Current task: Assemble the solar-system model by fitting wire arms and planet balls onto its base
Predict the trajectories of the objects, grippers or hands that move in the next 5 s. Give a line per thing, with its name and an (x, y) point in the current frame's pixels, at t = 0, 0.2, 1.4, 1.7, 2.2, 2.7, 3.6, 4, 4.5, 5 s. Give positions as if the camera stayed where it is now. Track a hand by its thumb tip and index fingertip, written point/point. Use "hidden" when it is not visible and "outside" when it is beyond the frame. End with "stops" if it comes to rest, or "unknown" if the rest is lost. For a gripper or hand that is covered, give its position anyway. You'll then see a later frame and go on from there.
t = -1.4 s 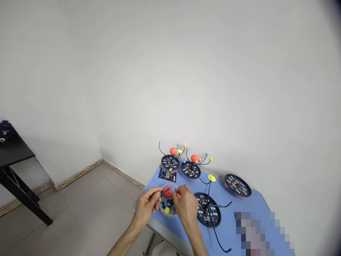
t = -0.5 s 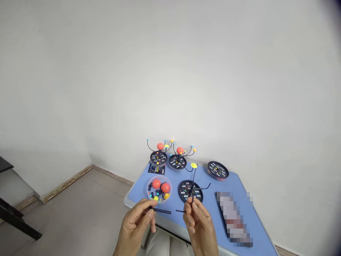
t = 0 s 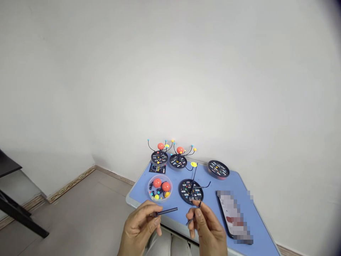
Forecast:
long black connector arm: (166, 211) (167, 214) (165, 216) (167, 215) (169, 215) (169, 215) (170, 213) (169, 214) (174, 207) (178, 201)
curved black wire arm: (196, 211) (195, 212) (192, 217) (194, 217) (195, 217) (195, 217) (194, 216) (192, 216) (186, 215) (180, 215)
left hand: (157, 218)/(162, 210) (158, 217)/(163, 210) (155, 212)/(159, 209) (157, 211)/(161, 208) (157, 214)/(161, 209) (157, 213)/(162, 209) (159, 209)/(163, 207) (160, 211)/(164, 209) (164, 203)/(164, 192) (176, 210)/(179, 202)
right hand: (196, 208)/(193, 202) (195, 213)/(194, 204) (188, 216)/(184, 218) (189, 215)/(184, 219) (190, 214)/(185, 219) (190, 214)/(185, 219) (187, 213)/(183, 219) (184, 212)/(181, 219) unknown

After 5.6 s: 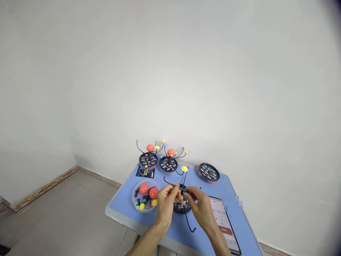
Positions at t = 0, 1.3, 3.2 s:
left hand: (180, 185)/(180, 188) (180, 179)/(177, 186) (144, 204)/(148, 201)
right hand: (185, 191)/(182, 192) (185, 188)/(181, 191) (193, 204)/(192, 204)

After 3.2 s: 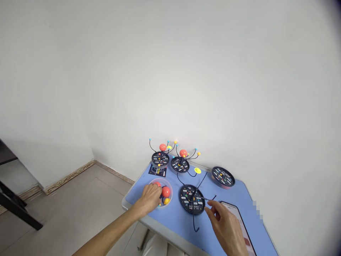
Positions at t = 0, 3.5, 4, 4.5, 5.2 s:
curved black wire arm: (208, 201) hidden hidden hidden (180, 242)
short black connector: hidden hidden (157, 231) (165, 240) (166, 238)
left hand: (157, 201)/(161, 198) (149, 191)/(152, 194) (150, 236)/(154, 235) (163, 246)/(163, 244) (167, 240)/(165, 239)

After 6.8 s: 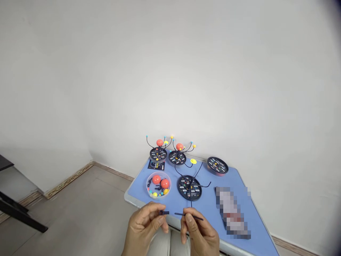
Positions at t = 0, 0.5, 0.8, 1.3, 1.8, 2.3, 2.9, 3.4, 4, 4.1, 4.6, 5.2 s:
curved black wire arm: (188, 215) (184, 217) (185, 217) (184, 219) (185, 219) (198, 208) (205, 170) (200, 166) (198, 166) (198, 166) (199, 168) (199, 169)
short black connector: (165, 213) (165, 214) (166, 214) (167, 216) (170, 217) (189, 200) (197, 173) (196, 174) (194, 175) (194, 176) (197, 178) (196, 178)
left hand: (163, 215)/(166, 208) (164, 213)/(166, 211) (165, 213)/(167, 211) (166, 215)/(170, 213) (168, 217)/(171, 213) (191, 199)/(193, 199) (197, 175)/(199, 173) (194, 176)/(197, 175) (193, 178)/(196, 177) (192, 179)/(196, 176) (194, 181)/(199, 178) (197, 180)/(200, 182)
right hand: (188, 214)/(184, 210) (185, 214)/(179, 219) (184, 215)/(178, 220) (184, 214)/(179, 222) (183, 214)/(177, 225) (195, 206)/(195, 207) (201, 168)/(200, 171) (196, 168)/(195, 170) (195, 170)/(196, 173) (195, 170)/(196, 174) (197, 173)/(196, 177) (194, 171)/(196, 175)

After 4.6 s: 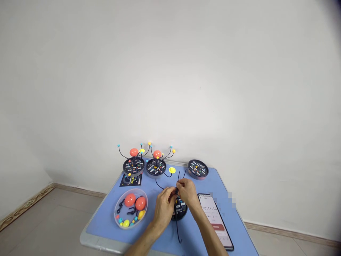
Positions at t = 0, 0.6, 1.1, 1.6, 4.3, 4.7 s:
curved black wire arm: (178, 178) (179, 179) (178, 181) (178, 184) (176, 189) (176, 189)
short black connector: (176, 191) (177, 191) (176, 193) (176, 195) (174, 202) (174, 202)
left hand: (174, 195)/(179, 190) (177, 193)/(181, 195) (175, 196)/(178, 200) (175, 199)/(177, 202) (129, 212)/(134, 214) (131, 213)/(131, 221)

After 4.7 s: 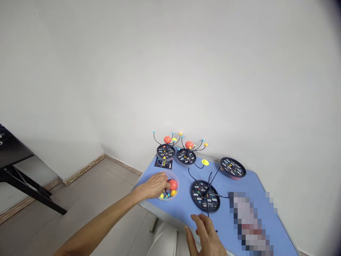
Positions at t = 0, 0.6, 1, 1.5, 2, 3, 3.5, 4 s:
short curved black wire arm: hidden (171, 178) (171, 178) (174, 180) (172, 174) (183, 188) (184, 190) (191, 198)
short black connector: hidden hidden hidden hidden hidden hidden (168, 180) (174, 195)
left hand: (165, 188)/(165, 194) (166, 176)/(166, 180) (171, 187)/(170, 192) (166, 180)/(170, 183) (167, 175)/(169, 177) (159, 188)/(163, 193) (170, 177)/(170, 181) (174, 197)/(179, 194)
right hand: (189, 226)/(188, 216) (178, 201)/(178, 197) (174, 185)/(170, 187) (175, 187)/(172, 191) (170, 191)/(169, 192) (179, 190)/(179, 197) (181, 189)/(180, 196) (187, 197)/(184, 198)

